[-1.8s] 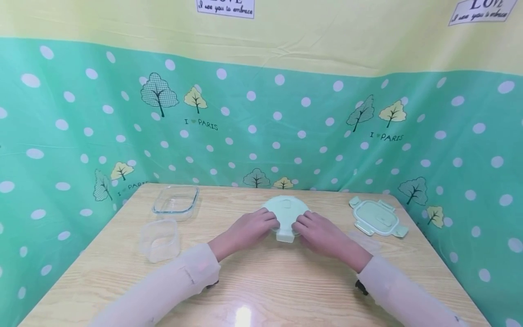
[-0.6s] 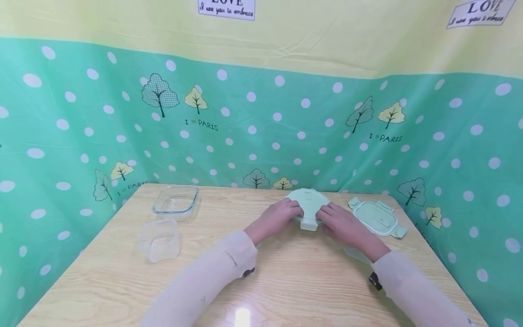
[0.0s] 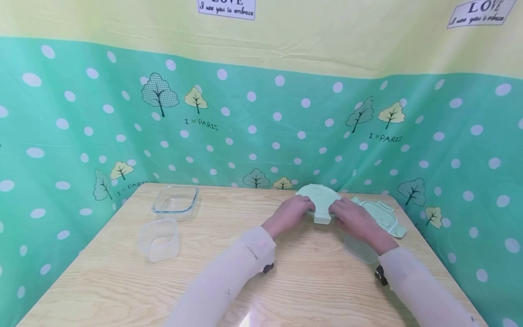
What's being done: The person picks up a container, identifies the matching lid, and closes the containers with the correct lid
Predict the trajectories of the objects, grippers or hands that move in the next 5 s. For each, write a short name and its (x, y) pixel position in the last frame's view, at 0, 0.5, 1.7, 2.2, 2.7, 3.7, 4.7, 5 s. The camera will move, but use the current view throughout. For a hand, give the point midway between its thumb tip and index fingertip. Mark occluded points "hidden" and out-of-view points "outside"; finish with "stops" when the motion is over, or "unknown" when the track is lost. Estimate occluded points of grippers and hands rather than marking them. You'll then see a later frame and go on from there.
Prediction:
round glass container with green lid: (318, 201) (323, 198) (327, 193) stops
left hand: (308, 213) (315, 207) (317, 202) (300, 200) (279, 204) (218, 208) (152, 221) (146, 230)
right hand: (331, 219) (337, 212) (341, 207) stops

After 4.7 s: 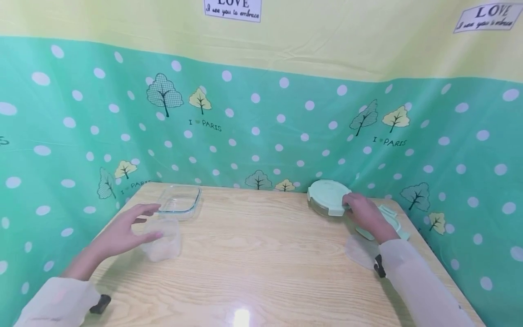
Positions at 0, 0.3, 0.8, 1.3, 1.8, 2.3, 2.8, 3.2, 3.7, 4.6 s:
small clear plastic container: (162, 240) (162, 240) (162, 238) (166, 235) (182, 223) (204, 220) (221, 217) (238, 217) (256, 218) (280, 225)
left hand: (155, 220) (149, 228) (148, 239) (152, 232) (172, 222) (194, 218) (212, 215) (229, 214) (247, 216) (270, 224)

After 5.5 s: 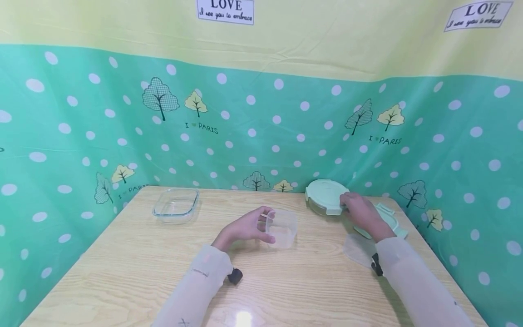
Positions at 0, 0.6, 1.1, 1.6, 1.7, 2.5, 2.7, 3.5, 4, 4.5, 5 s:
clear square plastic lid: (360, 250) (360, 250) (360, 250) (360, 250) (360, 250) (360, 250) (361, 249) (357, 249) (354, 239) (348, 219) (336, 208)
right hand: (343, 211) (344, 206) (348, 219) (361, 236) (363, 237) (371, 244) (372, 244) (368, 237) (364, 229) (361, 211) (351, 202)

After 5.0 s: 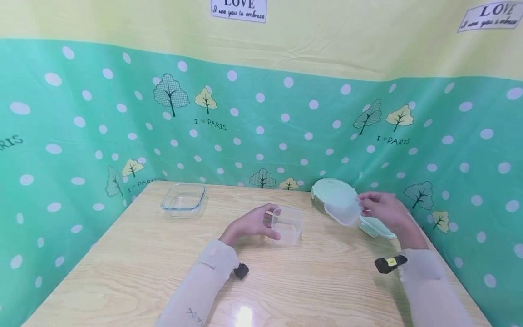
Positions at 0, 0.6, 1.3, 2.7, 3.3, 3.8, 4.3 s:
clear square plastic lid: (343, 207) (315, 195) (290, 197) (283, 189) stops
left hand: (278, 225) (278, 224) (271, 204) (268, 183) (273, 180) (272, 183) (271, 189)
right hand: (358, 201) (330, 193) (304, 197) (295, 187) stops

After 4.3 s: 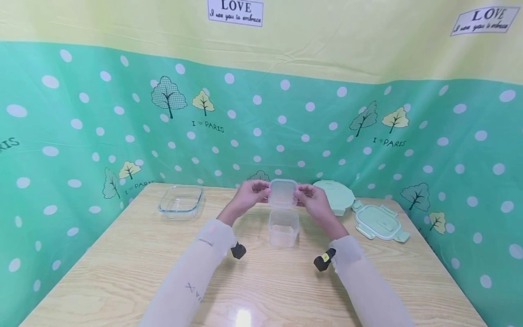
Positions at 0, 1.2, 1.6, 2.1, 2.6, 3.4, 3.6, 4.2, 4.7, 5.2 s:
clear square plastic lid: (283, 193) (285, 202) (285, 209) (285, 212) (284, 214) (284, 218) stops
left hand: (268, 190) (268, 203) (267, 209) (265, 214) (263, 217) (263, 224) stops
right hand: (293, 192) (296, 207) (297, 213) (297, 218) (297, 221) (297, 226) stops

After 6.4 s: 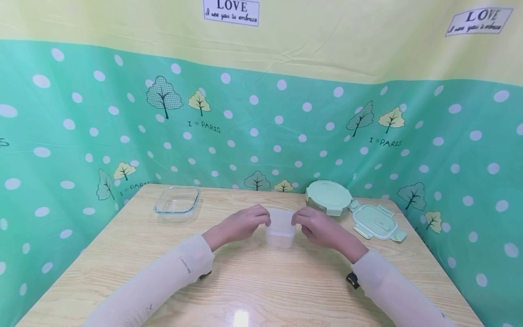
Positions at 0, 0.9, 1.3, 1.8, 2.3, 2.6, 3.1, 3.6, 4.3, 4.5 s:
small clear plastic container: (280, 231) (280, 230) (282, 227) (285, 218) (289, 210) (291, 205) (293, 201) stops
clear square plastic lid: (281, 220) (280, 219) (282, 217) (286, 209) (289, 202) (292, 197) (293, 193) stops
left hand: (260, 225) (271, 235) (273, 232) (278, 223) (282, 213) (284, 209) (286, 204) (288, 201) stops
right hand: (296, 228) (283, 236) (284, 233) (289, 223) (292, 214) (294, 209) (296, 203) stops

